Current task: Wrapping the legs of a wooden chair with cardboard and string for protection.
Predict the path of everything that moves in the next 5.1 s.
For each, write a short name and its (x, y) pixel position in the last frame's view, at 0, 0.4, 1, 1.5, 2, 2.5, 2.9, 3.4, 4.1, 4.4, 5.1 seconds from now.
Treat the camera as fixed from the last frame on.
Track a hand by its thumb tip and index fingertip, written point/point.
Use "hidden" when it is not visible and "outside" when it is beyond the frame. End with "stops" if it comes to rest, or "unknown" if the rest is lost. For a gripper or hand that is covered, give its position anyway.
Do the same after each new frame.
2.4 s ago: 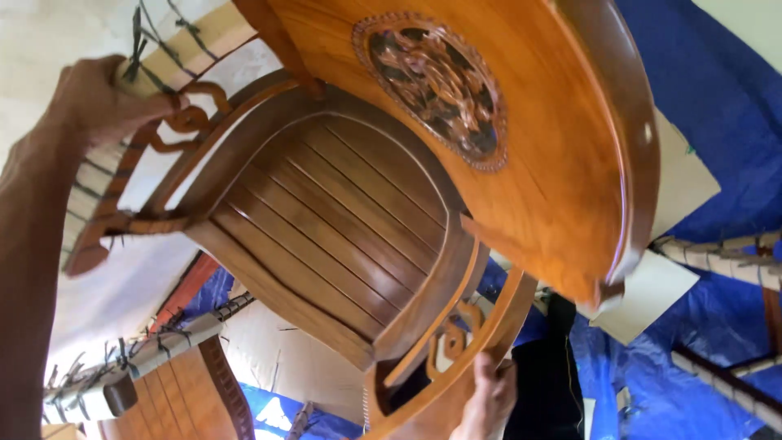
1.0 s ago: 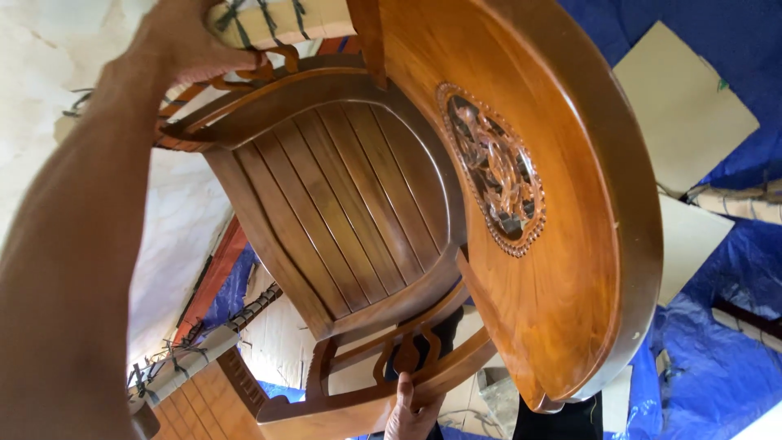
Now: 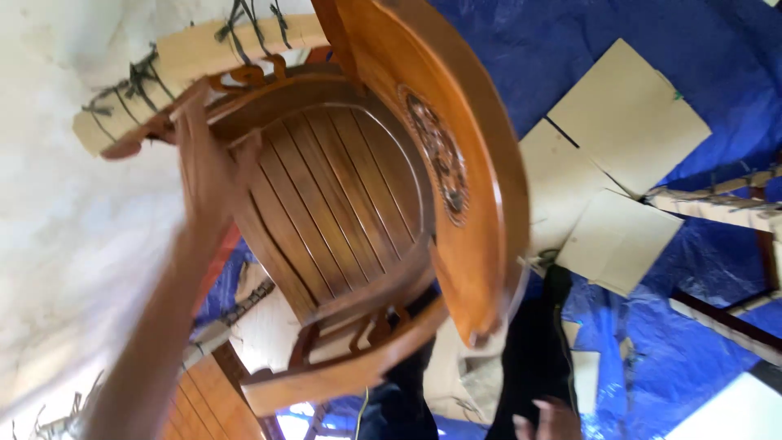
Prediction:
long cardboard strip: hidden (476, 274) (476, 274) (476, 274) (452, 277) (443, 274) (462, 274) (485, 266) (522, 320) (515, 307) (499, 300)
left hand: (253, 136)/(202, 89) (429, 434)/(405, 429) (451, 391)/(444, 388) (343, 329)/(354, 328) (337, 319)/(343, 315) (344, 312)/(347, 307) (353, 318)/(353, 312) (344, 369)/(345, 366) (496, 310)/(494, 290) (459, 278)/(460, 263) (457, 263)/(451, 252)
right hand: (518, 414)/(538, 399) outside/(560, 430) (517, 358)/(519, 359) (460, 303)/(467, 287) (459, 260)/(466, 245) (448, 263)/(452, 259) (463, 245)/(479, 233) (475, 221)/(493, 206) (506, 269)/(517, 244) (499, 255)/(507, 237) (488, 268)/(498, 229)

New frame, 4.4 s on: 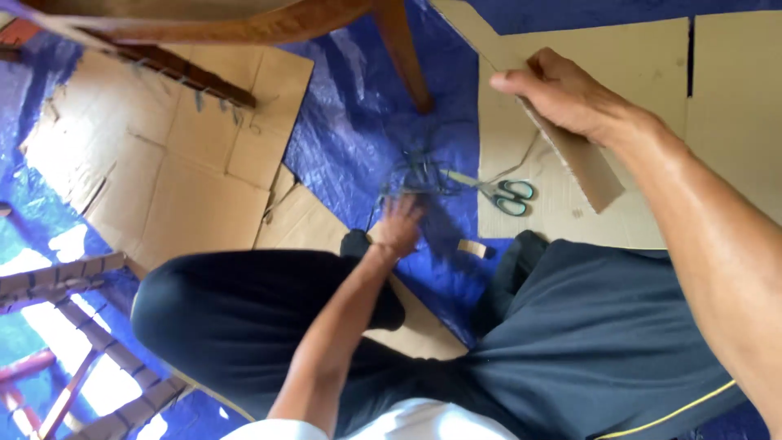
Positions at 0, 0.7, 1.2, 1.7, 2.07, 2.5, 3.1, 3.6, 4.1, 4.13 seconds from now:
long cardboard strip: (532, 108) (484, 135) (392, 134) (373, 164) (346, 141) (361, 130) (384, 6) outside (389, 1) outside
left hand: (415, 231)/(421, 207) (413, 156)/(407, 144) (374, 67)/(395, 70) (381, 61)/(393, 64) (367, 43)/(396, 80) (343, 35)/(369, 65) (378, 35)/(369, 40) (377, 32)/(371, 37) (382, 37)/(375, 37) (383, 38)/(374, 38)
right hand: (499, 82)/(519, 81) (467, 156)/(499, 98) (434, 46)/(420, 63) (451, 15)/(447, 48) (455, 26)/(445, 89) (401, 73)/(416, 74) (413, 22)/outside (383, 59)/outside (389, 56)/(413, 1) (388, 56)/outside

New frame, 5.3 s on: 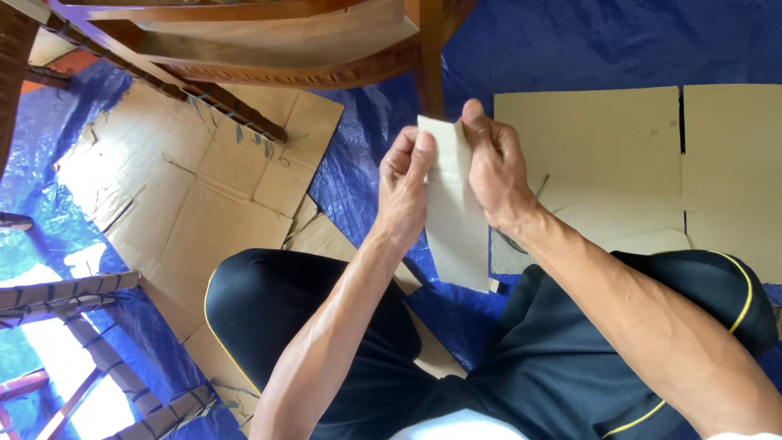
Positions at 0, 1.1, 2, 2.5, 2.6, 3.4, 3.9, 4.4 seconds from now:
long cardboard strip: (455, 205) (460, 197) (447, 148) (434, 138) (438, 139) (423, 105) (396, 118) (418, 104)
left hand: (425, 136)/(440, 147) (418, 131)/(432, 133) (427, 144)/(432, 145) (407, 114)/(418, 120) (415, 127)/(422, 131) (438, 147)/(439, 151) (443, 159)/(438, 152) (465, 181)/(462, 175)
right hand: (475, 108)/(458, 156) (489, 89)/(484, 112) (427, 144)/(463, 96) (416, 173)/(468, 109) (420, 174)/(469, 111) (424, 166)/(470, 112) (438, 197)/(492, 143) (444, 201)/(474, 155)

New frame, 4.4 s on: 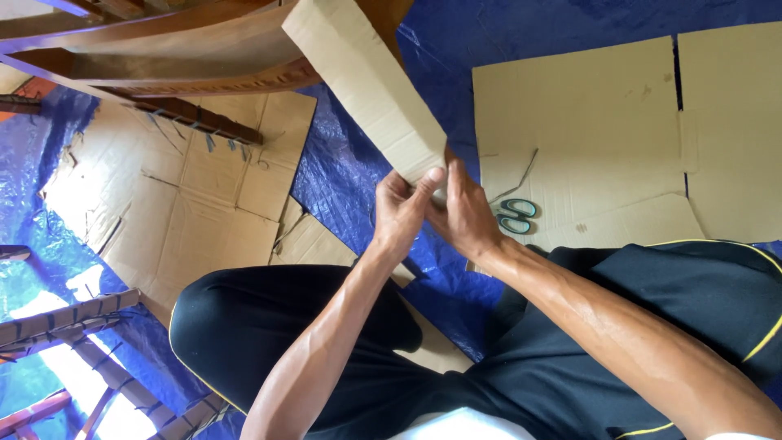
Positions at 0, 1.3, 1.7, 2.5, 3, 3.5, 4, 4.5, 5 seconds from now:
long cardboard strip: (376, 95) (411, 128) (413, 139) (402, 167) (390, 121) (384, 109) (373, 95) (384, 89) (364, 101)
left hand: (438, 173)/(436, 164) (399, 142)/(396, 137) (408, 157)/(413, 152) (364, 124)/(370, 125) (418, 169)/(409, 162) (415, 168)/(413, 162) (409, 165)/(408, 163) (423, 172)/(426, 170) (432, 184)/(434, 185)
right hand: (419, 196)/(444, 143) (418, 182)/(450, 116) (409, 173)/(431, 115) (396, 182)/(408, 145) (417, 175)/(437, 133) (401, 177)/(432, 149) (402, 186)/(441, 134) (408, 182)/(437, 131) (414, 198)/(436, 161)

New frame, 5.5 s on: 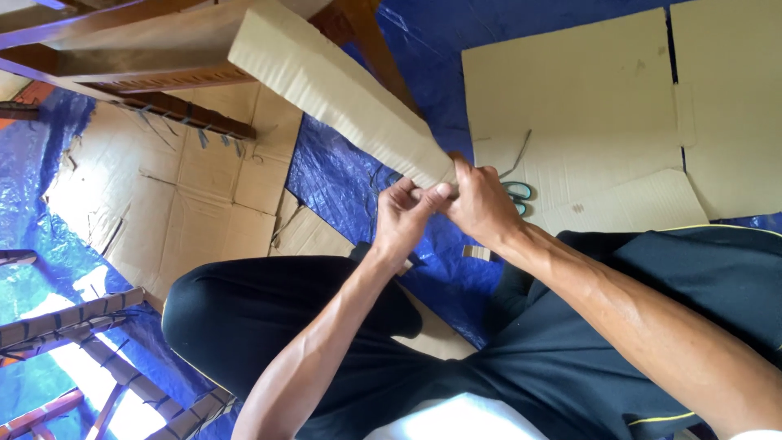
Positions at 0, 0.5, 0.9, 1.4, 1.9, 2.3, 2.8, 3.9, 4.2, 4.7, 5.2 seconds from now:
long cardboard strip: (345, 100) (338, 120) (375, 110) (385, 170) (384, 168) (381, 195) (386, 186) (421, 194) (419, 190) (420, 213) (367, 191)
left hand: (443, 190)/(444, 182) (442, 198)/(446, 192) (430, 174)/(424, 176) (370, 129)/(363, 115) (349, 134)/(363, 118) (287, 133)/(332, 137) (274, 143)/(327, 107) (390, 155)/(395, 152) (388, 144)/(403, 154) (351, 139)/(377, 143) (253, 136)/(279, 132)
right hand: (428, 194)/(443, 170) (426, 205)/(434, 180) (420, 197)/(438, 163) (405, 217)/(406, 204) (396, 196)/(403, 203) (397, 201)/(408, 210) (394, 197)/(399, 200) (439, 176)/(418, 146) (431, 172)/(420, 148) (394, 175)/(391, 194) (398, 190)/(401, 217)

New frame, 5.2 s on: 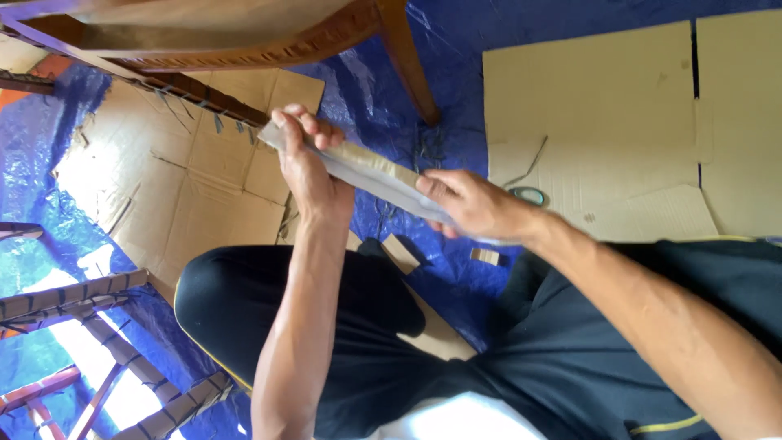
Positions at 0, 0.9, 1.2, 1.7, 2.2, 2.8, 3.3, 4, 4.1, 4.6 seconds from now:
long cardboard strip: (385, 181) (371, 185) (374, 168) (357, 149) (345, 114) (358, 92) (379, 97) (369, 108) (363, 125) (345, 128)
left hand: (275, 117)/(301, 115) (216, 105)/(254, 152) (294, 113)/(323, 122) (343, 132)/(380, 137) (417, 145)/(415, 145) (426, 162)/(431, 159) (439, 166)/(434, 158) (455, 213)/(456, 197) (450, 208)/(451, 193) (440, 192)/(438, 183)
right hand: (417, 182)/(416, 210) (434, 201)/(449, 199) (430, 203)/(452, 179) (413, 218)/(437, 197) (427, 196)/(452, 166) (443, 181)/(441, 191) (451, 179)/(435, 183) (449, 183)/(443, 194) (448, 181)/(441, 190) (447, 203)/(439, 176)

